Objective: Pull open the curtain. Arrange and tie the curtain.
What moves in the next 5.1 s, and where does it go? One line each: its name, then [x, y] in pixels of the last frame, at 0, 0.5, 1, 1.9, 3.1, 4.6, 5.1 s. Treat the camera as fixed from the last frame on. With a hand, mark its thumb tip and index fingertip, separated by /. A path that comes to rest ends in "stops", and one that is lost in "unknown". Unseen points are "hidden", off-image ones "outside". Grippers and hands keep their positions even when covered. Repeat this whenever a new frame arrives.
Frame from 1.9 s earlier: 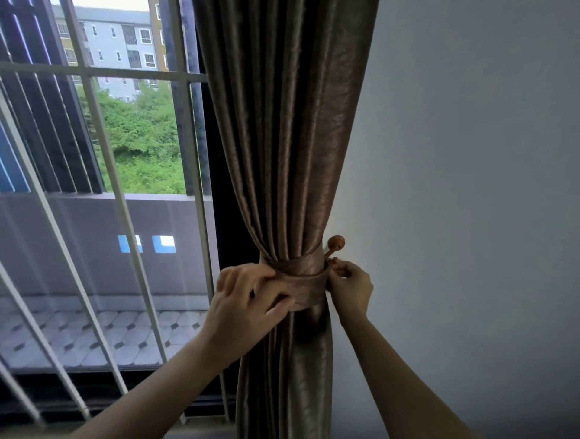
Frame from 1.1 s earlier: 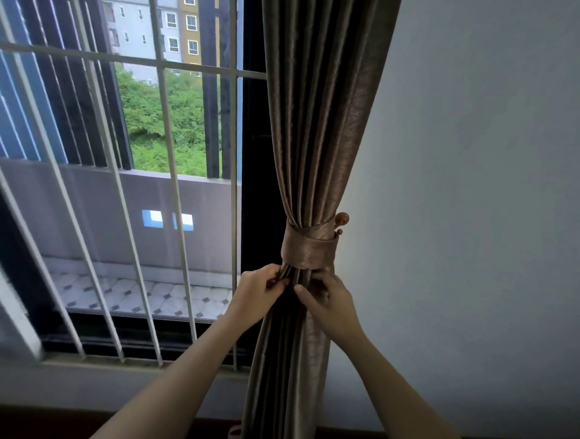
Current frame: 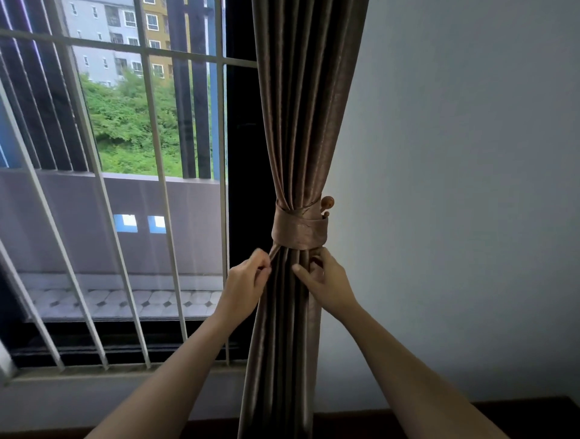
left hand: [267, 267]/[269, 266] [276, 264]/[271, 271] [283, 280]/[274, 278] [281, 230]/[284, 227] [262, 273]/[266, 252] outside unknown
right hand: [295, 264]/[303, 257] [305, 269]/[294, 268] [312, 274]/[310, 278] [335, 226]/[330, 225] [297, 272]/[292, 260] outside outside

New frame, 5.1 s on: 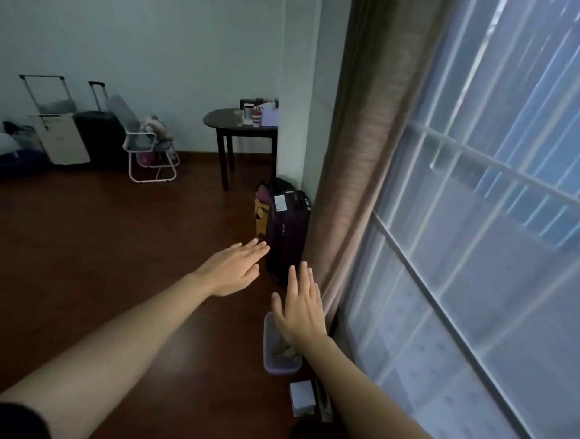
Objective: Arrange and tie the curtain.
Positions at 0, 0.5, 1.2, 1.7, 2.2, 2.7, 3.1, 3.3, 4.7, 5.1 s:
brown pleated curtain: [362, 154] [362, 154] [371, 136] [372, 162] [358, 165] [363, 160] [362, 162] [362, 159] [380, 168] [378, 163]
left hand: [258, 259]/[268, 238] [247, 198]/[260, 187] [312, 159]/[324, 151] [325, 165]/[334, 163] [316, 158]/[330, 155] [320, 168]/[316, 167] [322, 168]/[317, 168] [321, 167]/[316, 166] [329, 175]/[326, 176] [328, 176]/[319, 174]
right hand: [274, 288]/[291, 261] [253, 222]/[278, 217] [304, 178]/[323, 170] [315, 181]/[335, 178] [308, 190]/[328, 185] [301, 195]/[319, 186] [303, 197]/[314, 189] [321, 178]/[334, 166] [334, 185]/[354, 174] [310, 208]/[328, 195]

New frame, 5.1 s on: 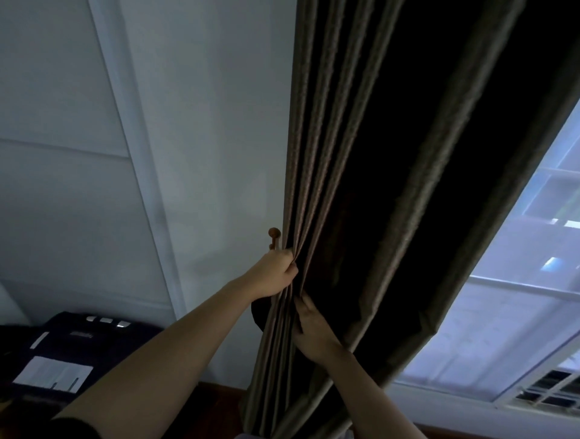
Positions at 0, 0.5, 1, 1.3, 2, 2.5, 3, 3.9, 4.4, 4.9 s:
brown pleated curtain: [376, 208] [382, 214] [361, 213] [344, 206] [343, 208] [344, 214] [347, 219] [341, 214] [305, 197] [311, 197]
left hand: [294, 264]/[290, 274] [311, 266]/[302, 272] [288, 265]/[279, 237] [269, 264]/[256, 221] [262, 252]/[263, 256] [281, 253]/[274, 268] [286, 256]/[277, 269] [295, 266]/[298, 252] [288, 262]/[296, 256] [307, 274]/[303, 270]
right hand: [291, 325]/[287, 286] [293, 326]/[296, 291] [333, 263]/[350, 232] [313, 262]/[315, 226] [305, 295]/[303, 271] [282, 303]/[284, 275] [273, 310]/[281, 271] [380, 260]/[401, 231] [287, 307]/[295, 261] [281, 308]/[288, 270]

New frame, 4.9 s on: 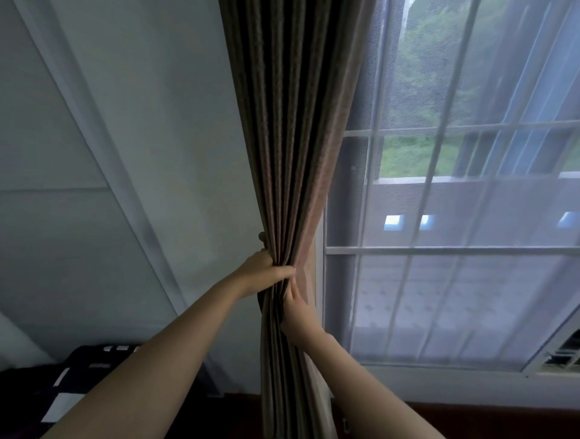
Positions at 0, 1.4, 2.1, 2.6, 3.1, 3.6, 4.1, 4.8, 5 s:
brown pleated curtain: [290, 195] [278, 188] [190, 184] [191, 186] [207, 190] [266, 191] [287, 190] [299, 180] [301, 178]
brown fabric tieback: [265, 301] [265, 301] [265, 301] [265, 301] [272, 295] [348, 287] [344, 268] [267, 313] [269, 291]
left hand: [295, 273]/[293, 270] [285, 279]/[283, 272] [213, 242]/[206, 228] [209, 235]/[205, 224] [225, 235]/[221, 222] [283, 237]/[278, 225] [302, 255]/[292, 237] [312, 239]/[297, 232] [314, 241]/[301, 231]
right hand: [280, 310]/[281, 271] [286, 278]/[279, 274] unknown

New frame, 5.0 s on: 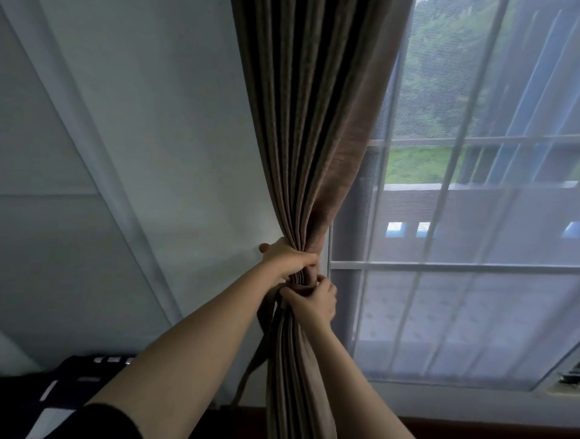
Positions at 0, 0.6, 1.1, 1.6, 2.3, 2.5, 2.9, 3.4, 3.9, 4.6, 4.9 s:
brown pleated curtain: [306, 190] [305, 190] [316, 187] [322, 193] [308, 207] [322, 206] [315, 198] [315, 202] [314, 199] [321, 197] [329, 195]
brown fabric tieback: [269, 310] [262, 328] [247, 292] [283, 313] [292, 322] [300, 314] [350, 289] [351, 294] [320, 377] [275, 303] [265, 291]
left hand: [319, 258]/[305, 247] [281, 297]/[293, 289] [243, 270]/[251, 264] [296, 261]/[307, 266] [286, 266]/[302, 268] [292, 275]/[307, 272] [315, 304]/[307, 272] [308, 293]/[292, 275] [327, 302]/[318, 319] [262, 290]/[270, 287] [250, 286]/[255, 279]
right hand: [280, 289]/[306, 276] [282, 298]/[287, 268] [279, 261]/[311, 231] [317, 291]/[319, 252] [317, 280]/[313, 273] [331, 284]/[342, 281] [350, 291]/[357, 287] [371, 304]/[379, 309] [319, 431]/[329, 412] [293, 259]/[337, 218] [300, 261]/[341, 222]

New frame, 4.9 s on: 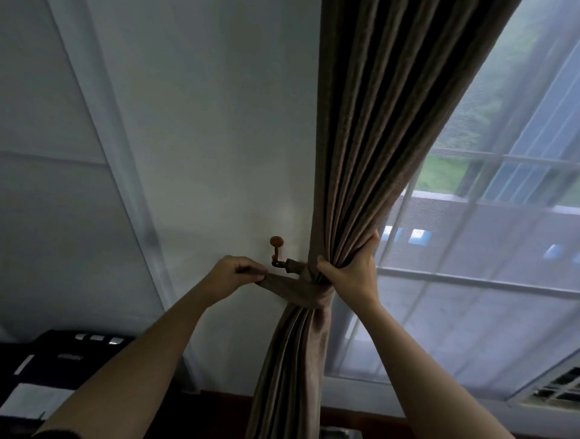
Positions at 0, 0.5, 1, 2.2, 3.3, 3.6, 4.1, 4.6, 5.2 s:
brown pleated curtain: [358, 195] [361, 201] [362, 202] [354, 203] [306, 236] [281, 233] [315, 234] [315, 231] [313, 229]
left hand: [261, 279]/[267, 272] [257, 262]/[255, 256] [267, 259]/[269, 261] [277, 267]/[273, 261] [277, 336]/[277, 314] [265, 329]/[257, 318] [287, 334]/[273, 330] [278, 327]/[269, 330] [262, 324]/[258, 326]
right hand: [320, 260]/[366, 224] [325, 262]/[367, 228] [326, 266]/[367, 232] [313, 263]/[360, 231] [284, 336]/[286, 302] [270, 331]/[261, 309] [303, 330]/[304, 320] [311, 339]/[315, 339] [328, 349]/[334, 354]

